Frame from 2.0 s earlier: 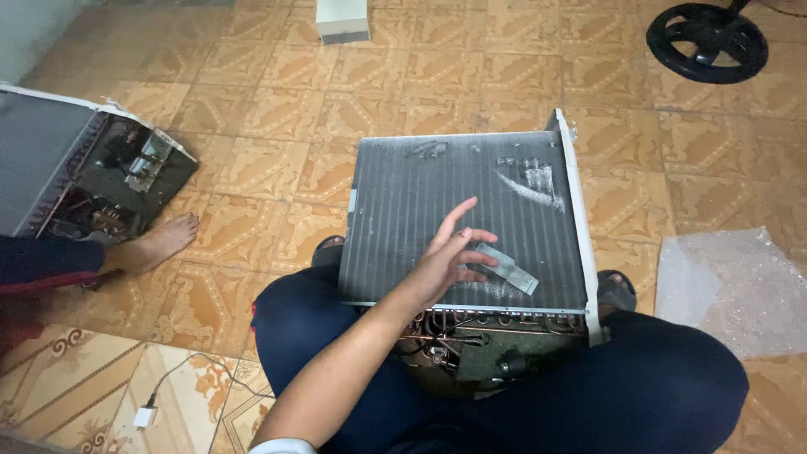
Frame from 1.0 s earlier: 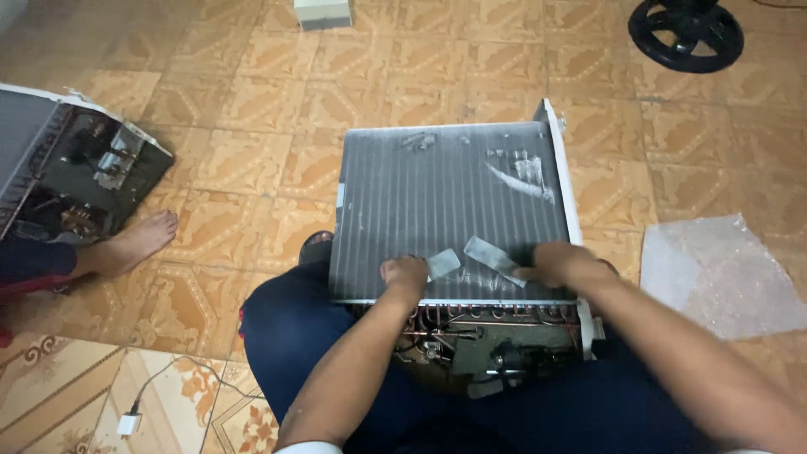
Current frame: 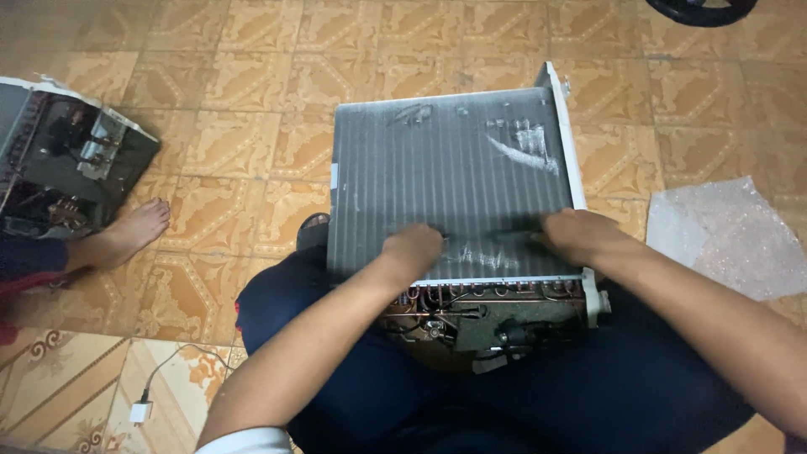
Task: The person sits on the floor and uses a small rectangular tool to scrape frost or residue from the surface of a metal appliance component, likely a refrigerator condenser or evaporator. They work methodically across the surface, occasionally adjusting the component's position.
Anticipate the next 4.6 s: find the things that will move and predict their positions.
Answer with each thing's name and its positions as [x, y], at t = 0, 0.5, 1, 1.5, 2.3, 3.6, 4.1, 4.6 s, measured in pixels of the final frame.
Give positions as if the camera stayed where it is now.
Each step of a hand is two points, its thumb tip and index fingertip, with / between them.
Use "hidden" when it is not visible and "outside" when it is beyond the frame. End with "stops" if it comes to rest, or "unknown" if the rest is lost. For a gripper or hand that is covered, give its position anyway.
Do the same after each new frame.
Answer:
flat grey metal strip: [443, 238] [453, 246] [457, 244] stops
flat grey metal strip: [522, 237] [505, 239] [508, 243] [499, 241] [503, 248] [495, 246] [496, 249] [492, 253]
left hand: [419, 252]/[424, 251] [429, 244]/[431, 249] [432, 248]/[444, 244] [432, 257]/[446, 242] [428, 261]/[446, 248] [435, 256]/[452, 243] stops
right hand: [530, 242]/[547, 245] [533, 243]/[533, 243] [526, 251]/[529, 247] [507, 246]/[511, 249] [516, 255]/[529, 262] [512, 247]/[524, 260] [520, 255]/[530, 264] [513, 257]/[521, 266]

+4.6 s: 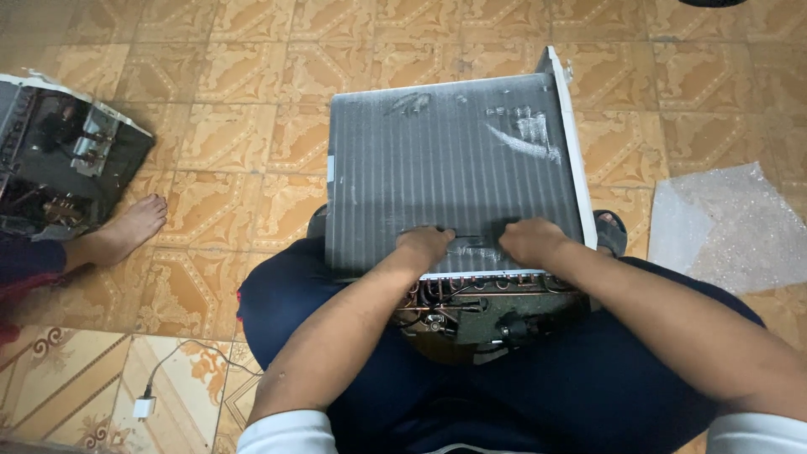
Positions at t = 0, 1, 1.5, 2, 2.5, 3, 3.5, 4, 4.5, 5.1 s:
left hand: [437, 251]/[449, 238] [438, 251]/[448, 236] [434, 248]/[444, 232] [423, 244]/[426, 240] [418, 243]/[418, 243] [413, 238]/[413, 236] [437, 250]/[443, 238] [438, 251]/[447, 241] [432, 252]/[444, 243] [431, 249]/[445, 239]
right hand: [513, 248]/[522, 257] [514, 245]/[529, 254] [515, 246]/[528, 251] [507, 240]/[507, 233] [507, 240]/[510, 226] [509, 237]/[519, 239] [509, 248]/[525, 251] [513, 255]/[531, 251] [513, 246]/[534, 255] [504, 249]/[525, 259]

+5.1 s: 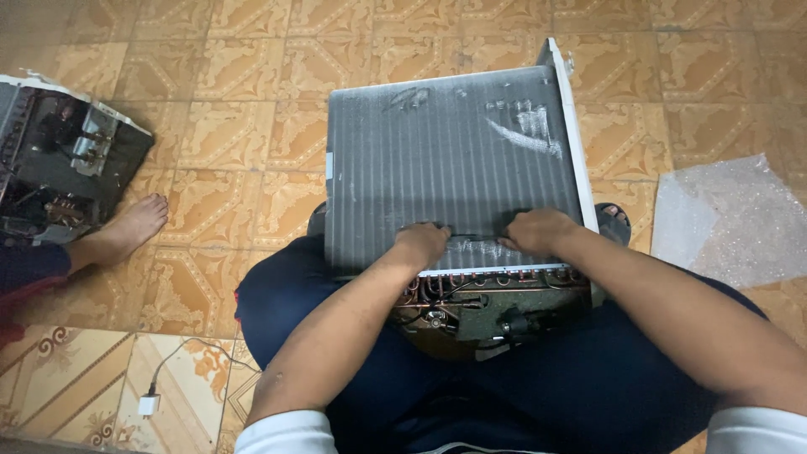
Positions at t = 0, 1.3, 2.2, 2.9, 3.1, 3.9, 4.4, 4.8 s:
flat grey metal strip: [496, 238] [489, 243] [491, 237] [516, 222] [519, 230] [504, 231] [497, 232] [493, 230]
left hand: [431, 244]/[445, 234] [433, 246]/[446, 235] [434, 245]/[444, 234] [442, 254]/[442, 239] [446, 246]/[446, 233] [450, 235]/[447, 241] [444, 233]/[447, 237] [433, 235]/[444, 231]
right hand: [504, 244]/[526, 254] [510, 242]/[520, 251] [518, 244]/[521, 246] [522, 240]/[539, 243] [529, 242]/[542, 243] [518, 235]/[520, 239] [513, 237]/[514, 247] [511, 233]/[509, 234]

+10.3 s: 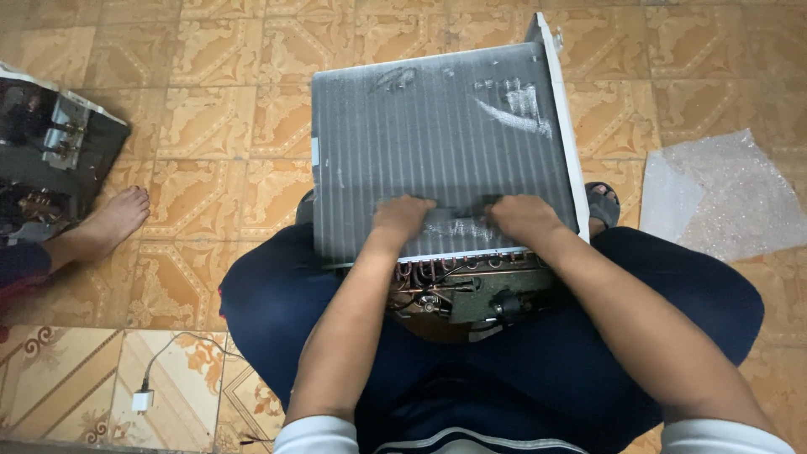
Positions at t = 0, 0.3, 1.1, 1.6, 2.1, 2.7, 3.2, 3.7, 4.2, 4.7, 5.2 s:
flat grey metal strip: [440, 208] [441, 208] [442, 212] [442, 209] [440, 212] [440, 212] [441, 215] [442, 209] [454, 214] [451, 228] [466, 224]
flat grey metal strip: [478, 214] [479, 214] [478, 217] [479, 214] [480, 217] [479, 218] [486, 219] [513, 208] [510, 210] [525, 225] [527, 220]
left hand: [413, 220]/[431, 209] [414, 222]/[430, 211] [417, 222]/[433, 211] [415, 224]/[431, 211] [414, 225]/[429, 216] [415, 228]/[429, 214] [416, 229]/[430, 215] [425, 224]/[429, 223] [442, 238]/[446, 221] [451, 255]/[444, 241] [451, 242]/[463, 238]
right hand: [502, 216]/[504, 222] [501, 216]/[504, 225] [502, 217]/[503, 225] [500, 215]/[502, 227] [503, 218]/[504, 227] [498, 219]/[499, 229] [498, 226]/[503, 229] [520, 218]/[536, 215] [521, 217]/[535, 217] [542, 237]/[549, 238] [552, 218]/[552, 224]

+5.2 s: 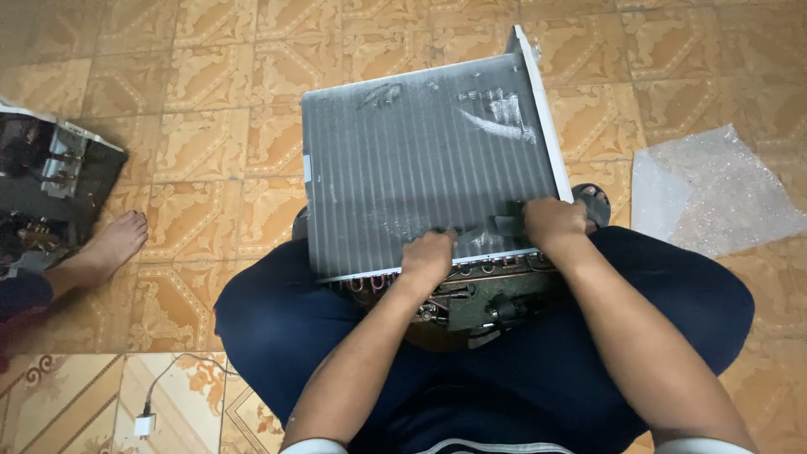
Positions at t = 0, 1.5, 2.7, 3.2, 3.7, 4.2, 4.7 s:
flat grey metal strip: [456, 231] [447, 229] [437, 221] [426, 215] [445, 227] stops
flat grey metal strip: [516, 224] [475, 229] [488, 216] [503, 209] [492, 219] [486, 226] [486, 226]
left hand: [442, 249]/[454, 245] [433, 236]/[444, 237] [421, 242]/[429, 226] [422, 248]/[421, 227] [433, 246]/[438, 236] stops
right hand: [539, 221]/[540, 227] [494, 230]/[495, 238] [499, 230]/[506, 230] [521, 216]/[522, 219] [504, 220]/[503, 221] [499, 226]/[496, 228] [498, 227]/[498, 228]

